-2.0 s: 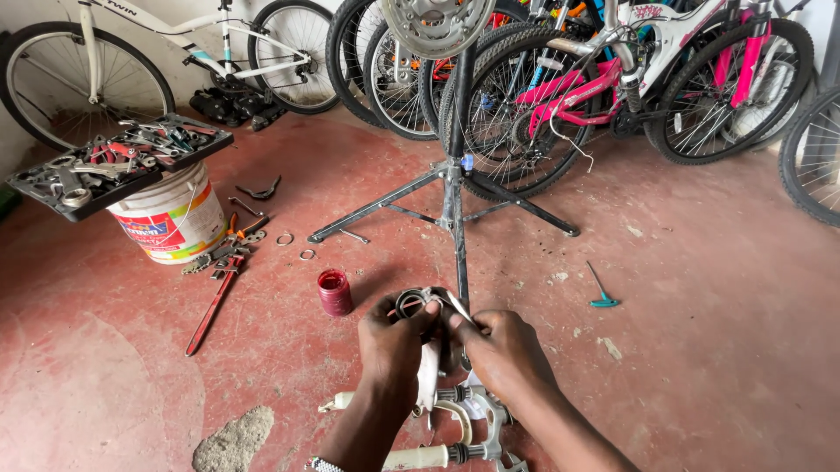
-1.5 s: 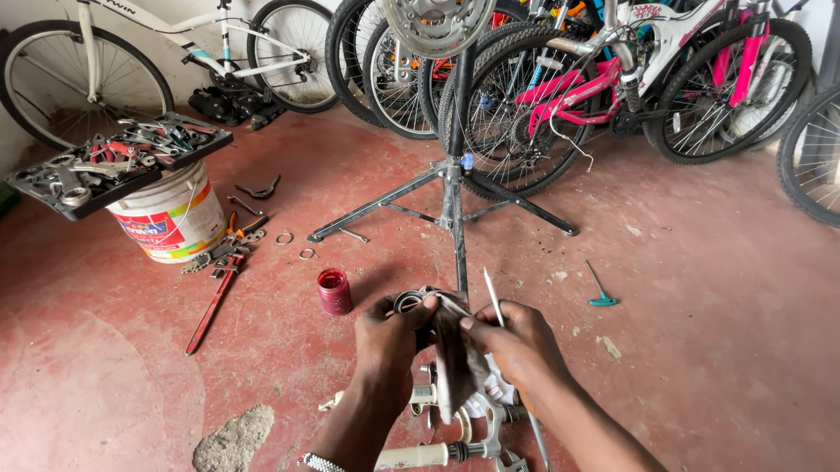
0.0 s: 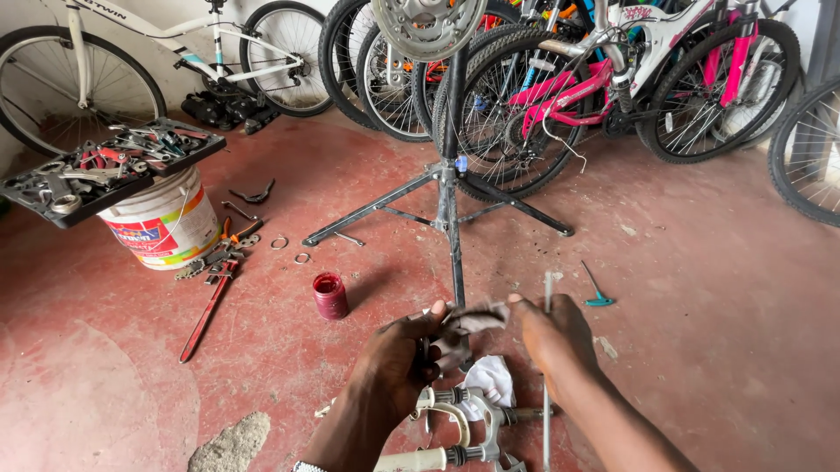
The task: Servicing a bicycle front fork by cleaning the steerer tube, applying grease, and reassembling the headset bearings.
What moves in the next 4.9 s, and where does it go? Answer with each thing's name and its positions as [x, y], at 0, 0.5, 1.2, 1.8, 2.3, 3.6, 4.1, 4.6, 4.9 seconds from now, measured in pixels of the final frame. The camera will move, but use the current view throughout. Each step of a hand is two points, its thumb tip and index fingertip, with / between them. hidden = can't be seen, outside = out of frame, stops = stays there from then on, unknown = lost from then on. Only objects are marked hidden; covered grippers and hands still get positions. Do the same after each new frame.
dirty grey rag: [462, 333] [454, 320] [438, 328] [449, 345] [452, 348] [460, 345] [451, 350] [447, 355] [453, 321]
long thin metal rod: [547, 371] [514, 361] [532, 375] hidden hidden hidden hidden hidden hidden
left hand: [436, 307]/[455, 319] [427, 299]/[447, 306] [408, 289]/[419, 296] [440, 310]/[444, 315] [424, 298]/[434, 310] [451, 323]/[452, 297] [450, 337]/[442, 306] [430, 325]/[436, 310] [441, 326]/[446, 331]
right hand: [513, 298]/[524, 320] [473, 305]/[467, 318] [454, 325]/[477, 361] [456, 307]/[447, 322] [471, 315]/[480, 337] [472, 329]/[478, 343] [460, 335]/[454, 343] [462, 323]/[465, 331] [463, 328]/[457, 337]

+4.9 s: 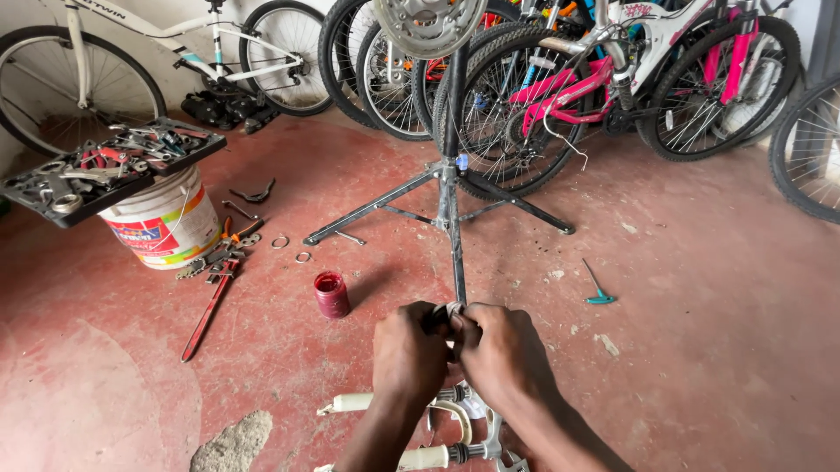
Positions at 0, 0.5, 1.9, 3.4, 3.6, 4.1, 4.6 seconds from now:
silver headset bearing cup: [440, 315] [438, 307] hidden [434, 319] [422, 308] stops
dirty grey rag: [453, 321] [452, 320] [447, 355] [438, 344] [446, 333] [453, 349] [462, 327]
long thin metal rod: hidden hidden hidden hidden [521, 397] [520, 384] [526, 363]
left hand: [440, 327]/[446, 332] [452, 320]/[451, 302] [434, 348]/[445, 344] [436, 331]/[441, 329] [417, 307]/[434, 315] [439, 316]/[435, 308] [442, 318]/[434, 312]
right hand: [462, 328]/[457, 337] [461, 314]/[454, 330] [461, 343]/[450, 349] [452, 325]/[442, 341] [458, 304]/[443, 329] [474, 290]/[462, 325] [475, 309]/[475, 308]

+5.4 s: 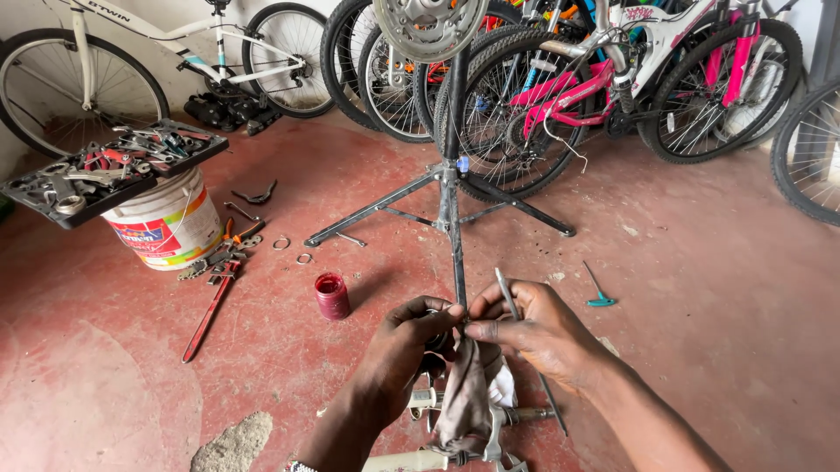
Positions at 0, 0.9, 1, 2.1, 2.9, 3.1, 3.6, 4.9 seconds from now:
silver headset bearing cup: [434, 328] [427, 314] [426, 313] [436, 311] [445, 312] [446, 311] [443, 317] [421, 313]
dirty grey rag: [465, 391] [443, 374] [435, 365] [469, 343] [462, 358] [472, 369] [459, 351] [438, 357]
long thin metal rod: [532, 351] [530, 349] [527, 346] [523, 343] [515, 330] [514, 327] [510, 351] [535, 359]
left hand: [453, 312]/[458, 321] [452, 307]/[464, 303] [449, 305]/[460, 297] [447, 321]/[444, 283] [448, 323]/[446, 293] [448, 322]/[451, 297] [463, 326]/[449, 304] [423, 313]/[419, 298]
right hand: [476, 334]/[473, 318] [474, 316]/[458, 318] [473, 313]/[469, 315] [477, 303]/[474, 304] [466, 325]/[461, 318] [468, 325]/[474, 314] [470, 309]/[464, 318] [474, 329]/[467, 331]

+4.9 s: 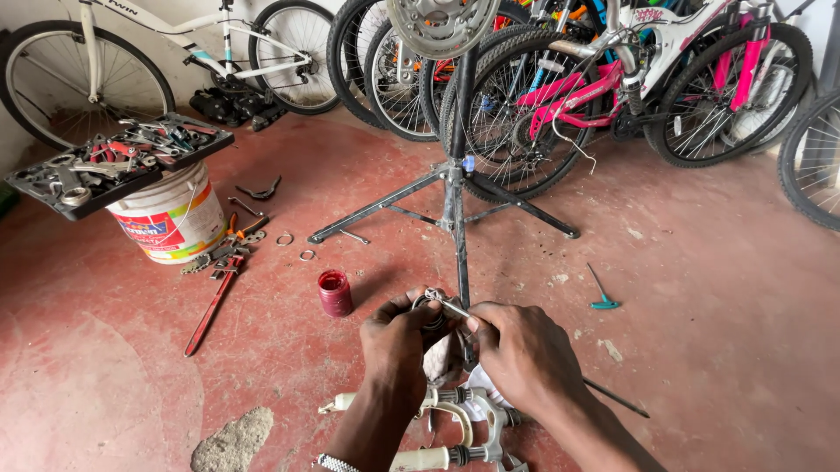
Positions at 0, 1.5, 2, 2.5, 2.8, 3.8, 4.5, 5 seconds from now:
silver headset bearing cup: [425, 309] hidden [441, 292] [438, 296] [439, 311] [444, 309] [452, 304] [441, 288]
dirty grey rag: [442, 354] [441, 387] [457, 337] [456, 342] [452, 368] [459, 358] [451, 370] [464, 333]
long thin metal rod: [541, 358] [560, 410] [464, 300] [462, 305] [572, 404] [471, 318] [546, 379] [466, 298]
left hand: [428, 310]/[424, 294] [431, 343]/[433, 357] [447, 311]/[442, 284] [434, 317]/[447, 301] [436, 324]/[450, 325] [453, 322]/[464, 324] [467, 323]/[466, 321] [448, 304]/[444, 289]
right hand: [480, 327]/[472, 329] [454, 366]/[463, 365] [470, 317]/[466, 328] [473, 324]/[461, 332] [492, 352]/[478, 348] [491, 337]/[477, 339] [482, 330]/[471, 327] [471, 311]/[464, 305]

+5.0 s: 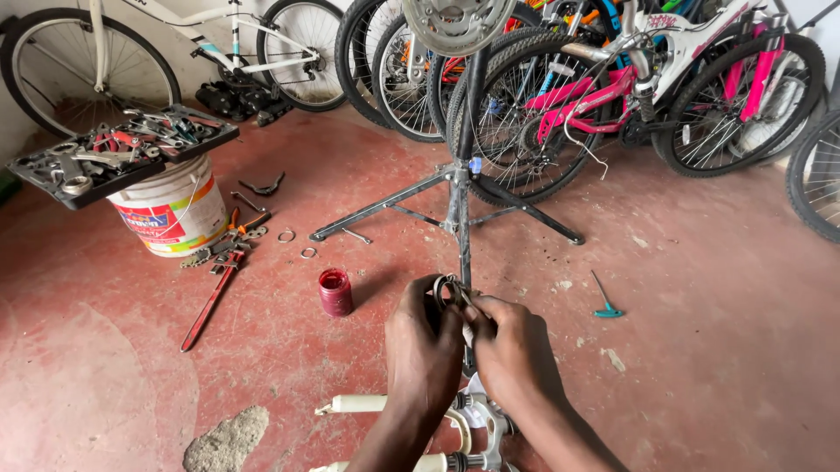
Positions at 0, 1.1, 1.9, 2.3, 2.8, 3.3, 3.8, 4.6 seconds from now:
silver headset bearing cup: [446, 291] [456, 282] [453, 323] [461, 329] [452, 295] [460, 307] [475, 291] [459, 305]
dirty grey rag: [467, 338] [466, 342] [461, 367] [464, 366] [469, 340] [466, 356] [480, 346] [469, 356]
long thin metal rod: [470, 303] [478, 293] [550, 372] [593, 419] [475, 303] [477, 313] [492, 297] [480, 309]
left hand: [453, 309]/[449, 292] [467, 301]/[462, 287] [446, 334]/[458, 328] [463, 343]/[463, 335] [463, 312]/[451, 280] [454, 332]/[468, 295] [479, 312]/[464, 276] [453, 324]/[464, 303]
right hand: [476, 316]/[468, 310] [482, 315]/[463, 315] [501, 366]/[480, 357] [483, 353]/[470, 348] [485, 322]/[471, 324] [494, 343]/[485, 340] [503, 315]/[493, 315] [486, 337]/[480, 341]

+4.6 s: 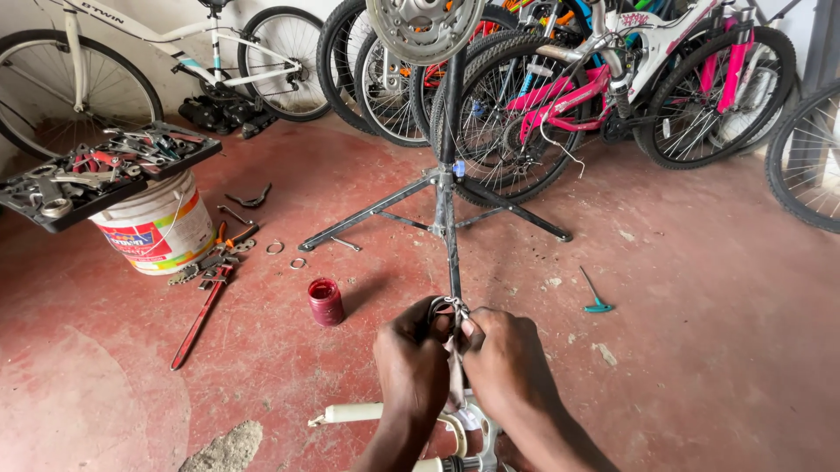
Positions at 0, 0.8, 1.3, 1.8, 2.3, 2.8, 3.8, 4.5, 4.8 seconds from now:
silver headset bearing cup: [444, 312] [453, 297] [459, 322] [470, 307] [470, 323] [460, 324] [463, 331] [446, 320] [454, 321]
dirty grey rag: [455, 363] [459, 352] [461, 368] [481, 339] [474, 364] [463, 359] [480, 314] [484, 316] [486, 322]
long thin metal rod: [465, 315] [466, 301] hidden hidden hidden [499, 308] [520, 369] [540, 375] [550, 371]
left hand: [437, 331]/[449, 310] [458, 316]/[456, 296] [455, 342]/[467, 340] [475, 327]/[470, 296] [463, 340]/[477, 326] [462, 340]/[471, 343] [459, 334]/[469, 320] [444, 327]/[455, 326] [452, 326]/[467, 325]
right hand: [472, 343]/[466, 347] [480, 318]/[472, 335] [496, 350]/[485, 345] [493, 317]/[492, 339] [503, 350]/[493, 347] [474, 335]/[480, 310] [504, 300]/[495, 293] [522, 298]/[519, 304] [517, 293]/[520, 303]

